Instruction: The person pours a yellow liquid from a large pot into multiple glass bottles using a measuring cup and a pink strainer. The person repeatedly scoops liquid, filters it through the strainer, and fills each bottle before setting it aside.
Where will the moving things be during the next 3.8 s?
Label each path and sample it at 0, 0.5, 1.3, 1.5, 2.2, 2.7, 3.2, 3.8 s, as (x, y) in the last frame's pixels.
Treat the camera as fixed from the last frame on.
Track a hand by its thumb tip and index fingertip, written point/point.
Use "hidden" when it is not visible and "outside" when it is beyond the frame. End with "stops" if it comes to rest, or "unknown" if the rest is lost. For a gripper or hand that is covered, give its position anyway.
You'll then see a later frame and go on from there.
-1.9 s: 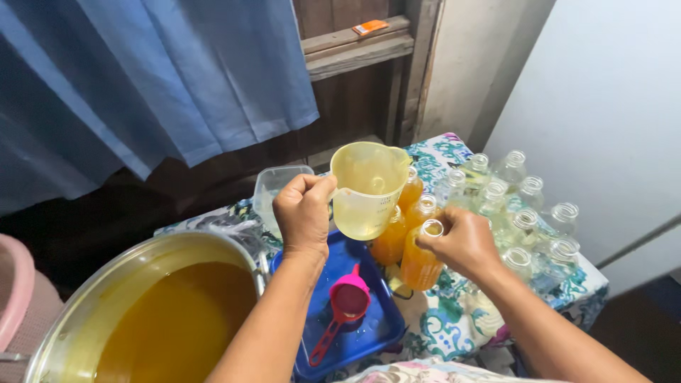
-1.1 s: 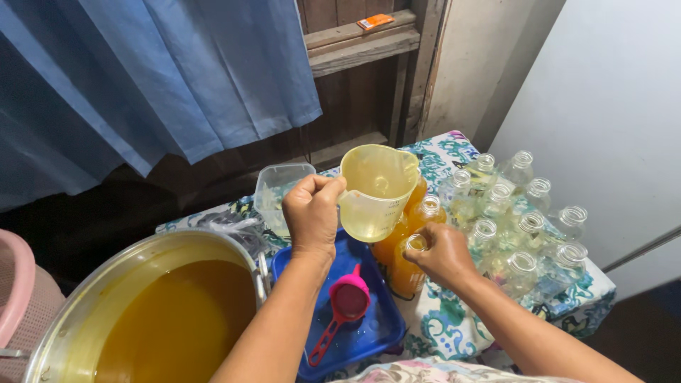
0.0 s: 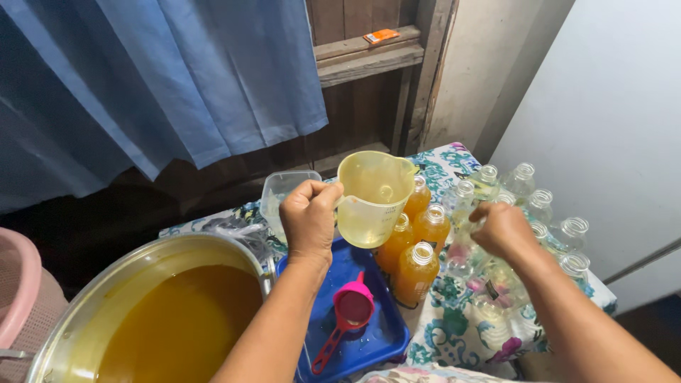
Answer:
translucent yellow measuring cup: (372, 199) (298, 189) (212, 241) (211, 241) (208, 240) (197, 242) (155, 236) (149, 240)
glass bottle: (465, 245) (387, 179) (314, 268) (307, 271) stops
pink strainer with funnel: (352, 307) (352, 307) (352, 307) (352, 307) (344, 306) (342, 299) (322, 223) (310, 225)
left hand: (337, 186)/(337, 196) (255, 182)/(261, 198) (164, 244)/(167, 262) (163, 245)/(167, 262) (159, 243)/(161, 264) (149, 246)/(152, 264) (103, 242)/(108, 260) (97, 244)/(99, 262)
right hand: (478, 234)/(472, 217) (400, 152)/(402, 124) (307, 259)/(305, 235) (318, 262)/(310, 225) (358, 301)/(353, 279) (355, 281)/(351, 283) (337, 212)/(334, 211) (324, 208)/(317, 208)

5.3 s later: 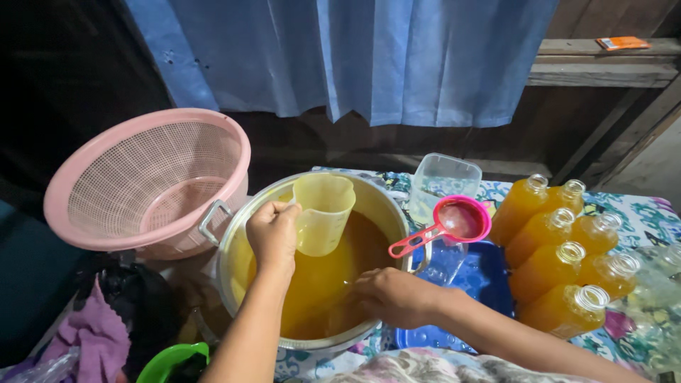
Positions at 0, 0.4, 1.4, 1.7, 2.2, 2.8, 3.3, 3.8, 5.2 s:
translucent yellow measuring cup: (321, 213) (303, 227) (301, 243) (311, 256) (327, 264) (345, 225) (384, 194) (402, 201) (414, 204)
left hand: (296, 205)/(296, 214) (301, 231)/(298, 232) (320, 260)/(323, 258) (325, 261)/(323, 256) (314, 251)/(310, 258) (321, 208)/(318, 218) (364, 167)/(361, 176) (392, 174)/(385, 178) (412, 172)/(409, 177)
right hand: (363, 309)/(346, 303) (360, 304)/(364, 303) (356, 300)/(360, 301) (356, 299)/(360, 300) (359, 295)/(359, 290) (494, 208)/(504, 203) (482, 226)/(490, 210) (479, 228)/(483, 211) (482, 225)/(484, 209)

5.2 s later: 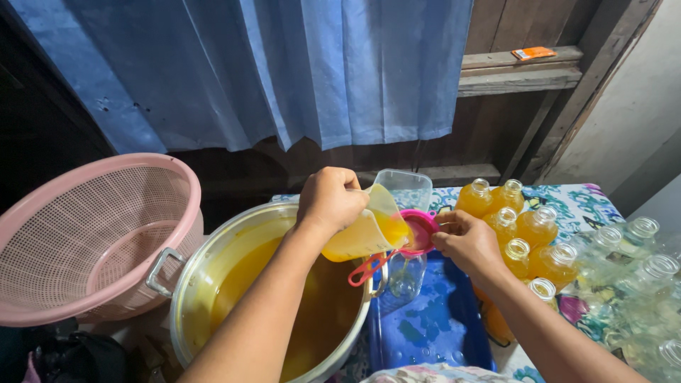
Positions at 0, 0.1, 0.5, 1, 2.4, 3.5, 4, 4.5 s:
left hand: (359, 196)/(356, 200) (358, 196)/(357, 200) (358, 193)/(358, 198) (363, 192)/(361, 196) (363, 192)/(366, 194) (368, 193)/(369, 195) (371, 193)/(373, 193) (372, 193)/(376, 193)

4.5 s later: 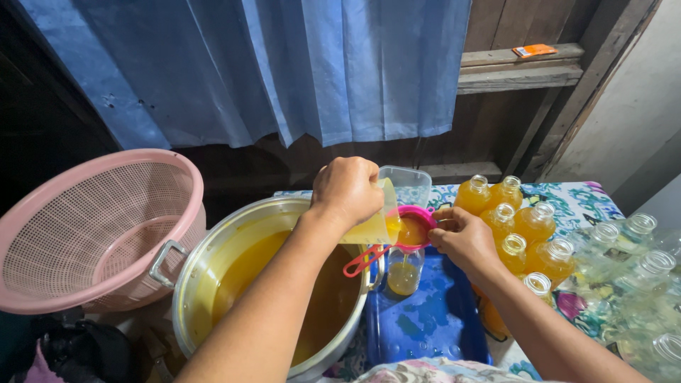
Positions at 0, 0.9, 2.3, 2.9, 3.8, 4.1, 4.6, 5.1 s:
translucent yellow measuring cup: (367, 216) (364, 216) (362, 209) (362, 207) (375, 198) (319, 196) (262, 264) (261, 270)
left hand: (369, 188)/(373, 188) (365, 186)/(368, 187) (379, 185)/(383, 187) (385, 189)/(390, 189) (385, 177)/(386, 181) (305, 177)/(298, 184) (263, 263)/(256, 268) (275, 287)/(279, 287)
right hand: (432, 233)/(433, 216) (436, 212)/(431, 208) (439, 215)/(434, 212) stops

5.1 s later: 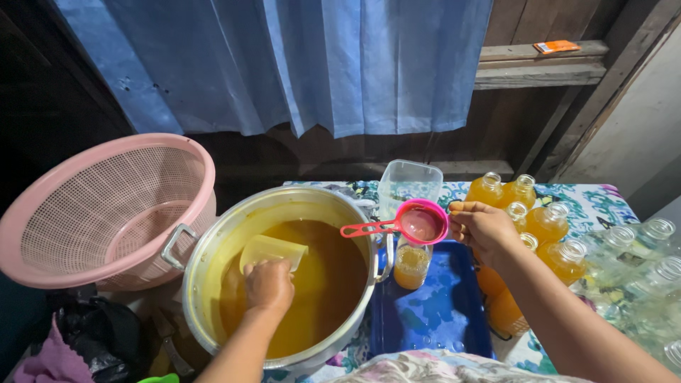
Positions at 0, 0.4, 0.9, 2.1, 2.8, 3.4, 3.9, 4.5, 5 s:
translucent yellow measuring cup: (272, 256) (296, 272) (310, 270) (328, 188) (367, 199) (376, 200) stops
left hand: (286, 274)/(289, 274) (304, 275)/(303, 271) (291, 256)/(290, 261) (313, 164)/(307, 169) (362, 169)/(354, 172) (373, 172)/(369, 172) stops

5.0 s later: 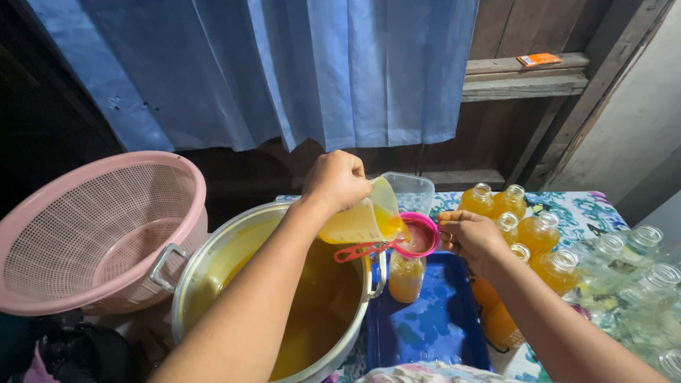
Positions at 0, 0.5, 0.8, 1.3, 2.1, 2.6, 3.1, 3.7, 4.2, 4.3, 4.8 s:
left hand: (360, 184)/(359, 188) (360, 185)/(360, 186) (360, 184)/(362, 186) (363, 184)/(364, 186) (370, 187)/(369, 188) (371, 191)/(371, 192) (370, 191)/(375, 189) (375, 190)/(379, 189) (378, 191)/(383, 193) (379, 192)/(384, 192) (387, 192)/(390, 192)

